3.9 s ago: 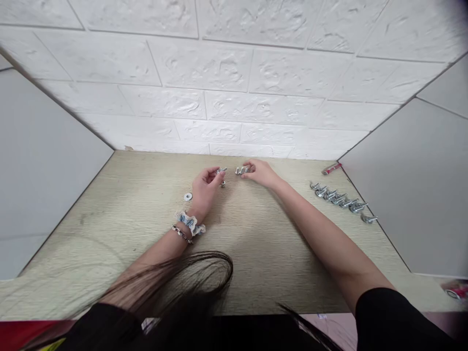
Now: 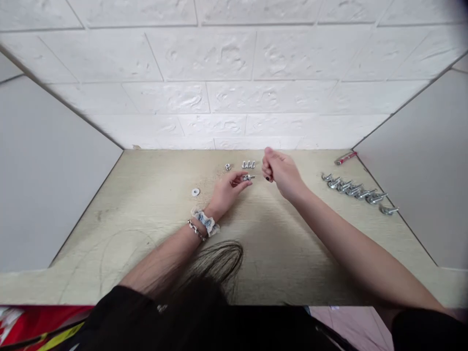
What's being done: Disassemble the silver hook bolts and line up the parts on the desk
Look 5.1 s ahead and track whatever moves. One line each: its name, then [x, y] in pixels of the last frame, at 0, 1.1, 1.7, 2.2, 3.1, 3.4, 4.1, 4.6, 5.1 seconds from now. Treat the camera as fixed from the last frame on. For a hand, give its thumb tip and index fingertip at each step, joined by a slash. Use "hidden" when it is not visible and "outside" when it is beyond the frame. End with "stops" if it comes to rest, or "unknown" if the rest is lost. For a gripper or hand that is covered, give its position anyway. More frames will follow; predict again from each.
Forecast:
right hand: [266, 144]/[261, 163] [250, 173]/[250, 186] [248, 172]/[251, 187] [251, 171]/[254, 186] [251, 177]/[253, 172] [251, 168]/[255, 187] [248, 174]/[252, 183] [249, 169]/[255, 188] [250, 167]/[253, 185]

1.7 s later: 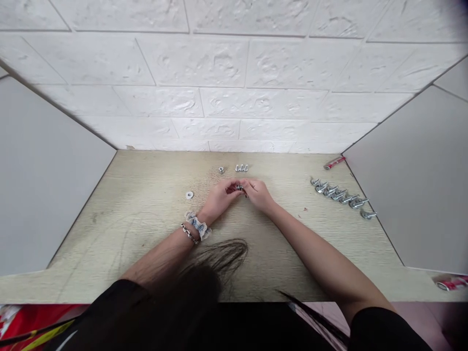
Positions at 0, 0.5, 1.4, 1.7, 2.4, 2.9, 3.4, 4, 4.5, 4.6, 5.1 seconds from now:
right hand: [240, 180]/[243, 193] [243, 179]/[246, 193] [244, 184]/[245, 179] [243, 176]/[246, 193] [240, 181]/[244, 190] [242, 177]/[246, 195] [242, 175]/[245, 191] [245, 185]/[245, 183] [240, 184]/[243, 191] [241, 189]/[241, 185] [239, 185]/[243, 191]

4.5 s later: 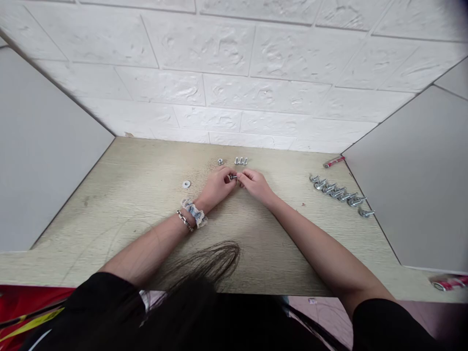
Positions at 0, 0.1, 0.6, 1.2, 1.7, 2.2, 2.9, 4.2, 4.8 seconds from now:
silver bolt: [234, 177] [236, 178] [233, 179] [235, 179] [232, 179] [231, 177] [233, 175] [227, 169] [235, 185]
small silver nut: [239, 177] [239, 177] [239, 177] [239, 178] [237, 176] [236, 175] [237, 173] [226, 162] [226, 149]
left hand: [235, 180]/[237, 179] [235, 181]/[237, 179] [235, 180]/[237, 180] [235, 181]/[236, 180] [234, 180]/[235, 180] [235, 180]/[235, 178] [234, 177]/[234, 177] [228, 167]/[230, 169] [237, 182]/[236, 190]
right hand: [238, 176]/[240, 183] [239, 181]/[239, 177] [237, 176]/[240, 183] [239, 170]/[245, 187] [235, 175]/[238, 182] [236, 179]/[234, 175] [238, 171]/[239, 185] [231, 163]/[223, 168] [229, 154]/[222, 152]

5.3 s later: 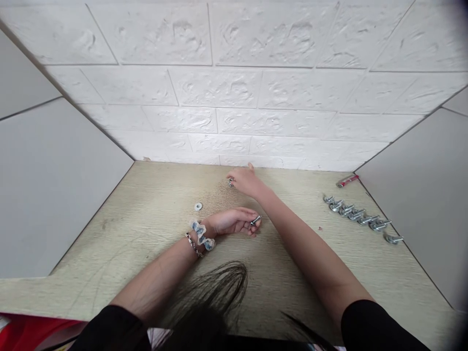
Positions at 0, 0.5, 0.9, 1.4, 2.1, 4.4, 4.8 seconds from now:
silver bolt: [255, 221] [255, 220] [252, 204] [244, 197] [247, 200] [249, 248] [251, 244]
flat silver washer: hidden hidden [250, 207] [246, 199] hidden [199, 203] [203, 198]
left hand: [259, 218]/[258, 227] [260, 217]/[259, 225] [253, 202]/[257, 206] [249, 199]/[253, 195] [248, 196]/[244, 184] [260, 245]/[263, 238] [261, 259]/[258, 263]
right hand: [232, 180]/[227, 180] [233, 181]/[226, 181] [238, 171]/[233, 166] [247, 205]/[244, 198] [246, 202]/[246, 201] [199, 206]/[199, 205] [203, 201]/[202, 199]

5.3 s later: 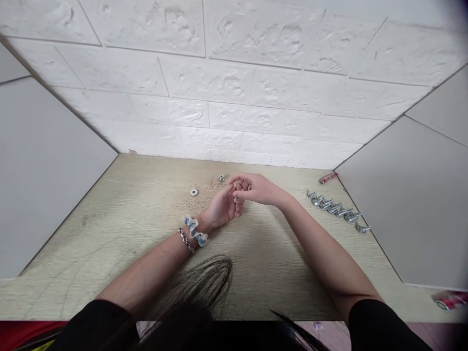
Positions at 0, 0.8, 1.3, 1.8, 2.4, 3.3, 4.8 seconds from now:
silver bolt: [237, 198] [253, 178] stops
silver bolt with nut and washer: [362, 228] [362, 228] [362, 228] [366, 225] [290, 198] [242, 195] [242, 191]
left hand: [235, 181]/[242, 194] [244, 192]/[250, 197] [246, 197]/[251, 199] [247, 199]/[251, 201] [245, 193]/[246, 190] [243, 190]/[245, 189] [246, 195]/[242, 187]
right hand: [235, 194]/[228, 186] [258, 177]/[250, 174] [285, 182]/[279, 175] [361, 228]/[364, 219] [288, 200]/[288, 189] [237, 200]/[239, 188] [251, 187]/[242, 204]

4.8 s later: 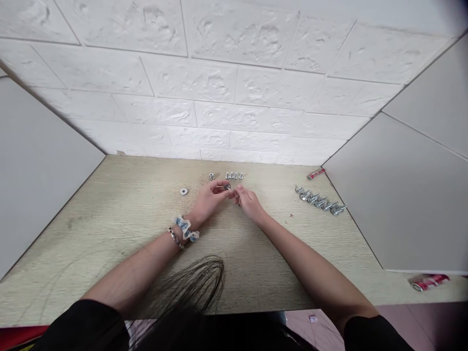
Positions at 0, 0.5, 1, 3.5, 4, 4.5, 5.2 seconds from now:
right hand: [239, 184]/[232, 202] [233, 187]/[233, 197] [233, 189]/[232, 192] unknown

